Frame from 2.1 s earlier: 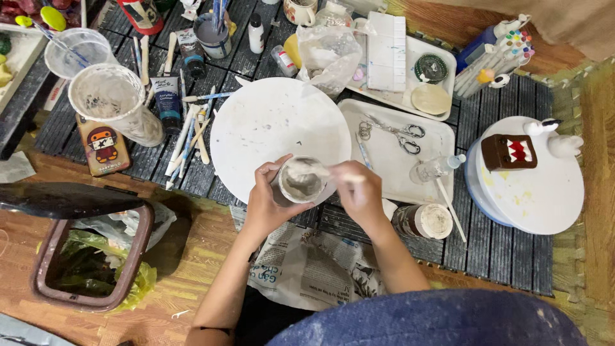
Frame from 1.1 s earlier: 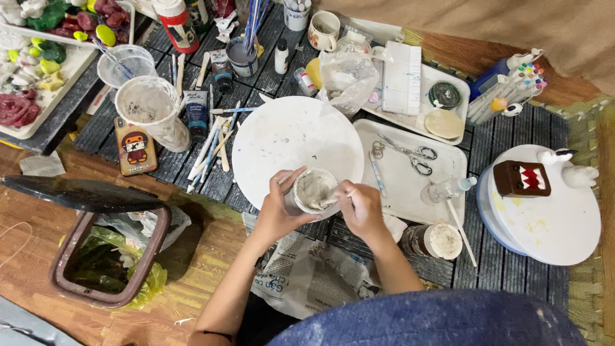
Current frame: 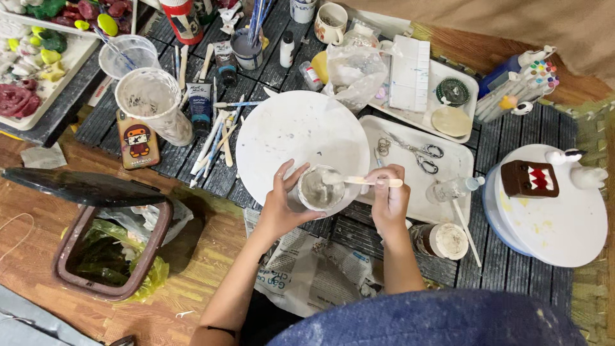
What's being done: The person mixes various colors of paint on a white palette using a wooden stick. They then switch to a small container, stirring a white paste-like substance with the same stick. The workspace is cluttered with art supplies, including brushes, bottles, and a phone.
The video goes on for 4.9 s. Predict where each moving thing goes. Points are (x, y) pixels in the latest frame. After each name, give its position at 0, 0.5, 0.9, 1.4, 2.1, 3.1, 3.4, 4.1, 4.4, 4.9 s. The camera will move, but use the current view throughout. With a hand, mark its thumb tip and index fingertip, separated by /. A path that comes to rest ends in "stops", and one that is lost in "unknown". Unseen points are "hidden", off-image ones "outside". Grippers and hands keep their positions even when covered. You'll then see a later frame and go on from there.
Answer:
small plastic cup of white paste: (320, 189) (318, 190) (315, 186) (312, 182) (313, 184) (308, 184) stops
paste-coated wooden stirring stick: (363, 180) (359, 180) (353, 189) (349, 192) (348, 189) (360, 196) (345, 189) (344, 188) (344, 186) (370, 200)
right hand: (378, 179)/(369, 181) (379, 175)/(371, 174) (370, 194)/(372, 192) (365, 208)/(367, 198) (361, 201)/(357, 186) (372, 213)/(374, 200) (360, 204)/(361, 194) (361, 202)/(356, 193) (365, 197)/(359, 186) (388, 212)/(385, 203)

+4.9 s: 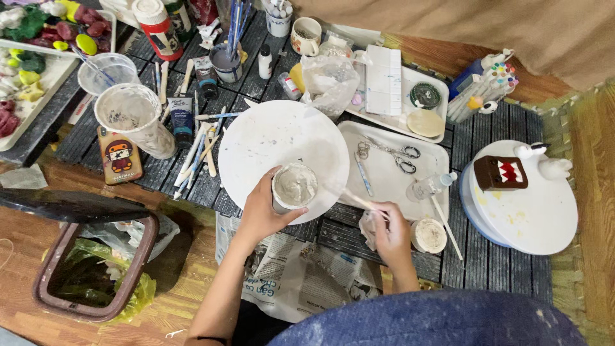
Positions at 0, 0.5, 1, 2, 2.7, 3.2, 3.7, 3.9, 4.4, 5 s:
small plastic cup of white paste: (293, 187) (298, 197) (301, 201) (298, 195) (298, 194) (296, 189) stops
paste-coated wooden stirring stick: (357, 200) (342, 187) (339, 188) (353, 204) (349, 203) (343, 205) (343, 201) (344, 203) (349, 197) (343, 215)
left hand: (305, 210)/(277, 167) (302, 221)/(292, 171) (299, 224)/(298, 174) (304, 218)/(288, 171) (303, 218)/(289, 170) (307, 208)/(279, 168) (309, 213)/(285, 168) (310, 212)/(284, 168) (310, 211)/(287, 169) (314, 208)/(286, 169)
right hand: (374, 211)/(371, 203) (352, 191)/(349, 185) (360, 201)/(358, 191) (372, 216)/(370, 207) (366, 215)/(364, 207) (365, 219)/(361, 211) (360, 215)/(356, 204) (362, 222)/(358, 211) (366, 216)/(364, 204) (358, 238)/(357, 225)

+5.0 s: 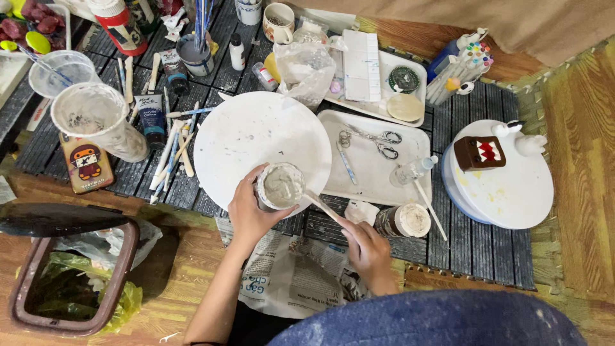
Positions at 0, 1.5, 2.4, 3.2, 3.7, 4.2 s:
small plastic cup of white paste: (280, 186) (290, 197) (278, 182) (276, 181) (280, 187) (279, 186)
paste-coated wooden stirring stick: (327, 209) (318, 186) (317, 181) (333, 195) (320, 186) (343, 188)
left hand: (296, 204)/(265, 167) (291, 216)/(279, 172) (296, 203)/(260, 167) (293, 204)/(259, 164) (291, 212)/(265, 166) (289, 211)/(263, 166)
right hand: (344, 230)/(341, 218) (347, 202)/(339, 192) (336, 196)/(332, 185) (352, 213)/(349, 206) (343, 189)/(337, 189) (361, 199)/(359, 191)

